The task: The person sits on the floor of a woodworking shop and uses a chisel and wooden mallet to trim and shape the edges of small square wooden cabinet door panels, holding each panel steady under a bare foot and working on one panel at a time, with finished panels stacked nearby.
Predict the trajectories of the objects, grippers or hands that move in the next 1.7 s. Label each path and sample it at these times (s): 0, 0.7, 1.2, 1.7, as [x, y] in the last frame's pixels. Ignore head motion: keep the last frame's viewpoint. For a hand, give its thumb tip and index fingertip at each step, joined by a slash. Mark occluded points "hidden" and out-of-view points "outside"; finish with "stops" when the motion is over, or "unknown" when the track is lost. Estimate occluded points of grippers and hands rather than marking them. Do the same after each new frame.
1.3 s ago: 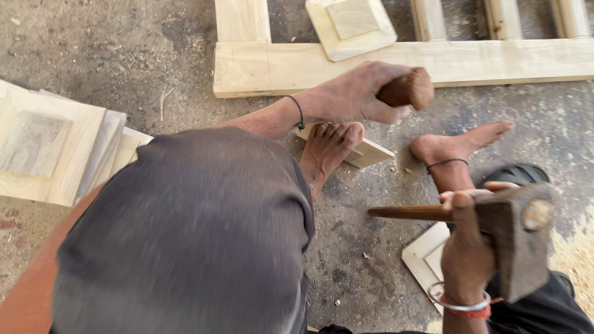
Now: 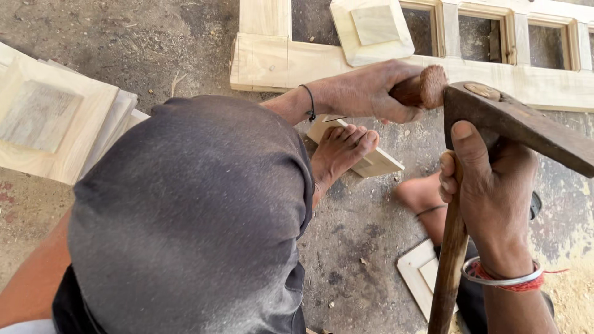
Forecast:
adze hammer with wooden handle: [487, 119] [497, 120] [484, 111] [493, 106]
right hand: [461, 122]/[455, 141] [486, 140]/[468, 161] [491, 140]/[467, 166] [491, 137]/[468, 162]

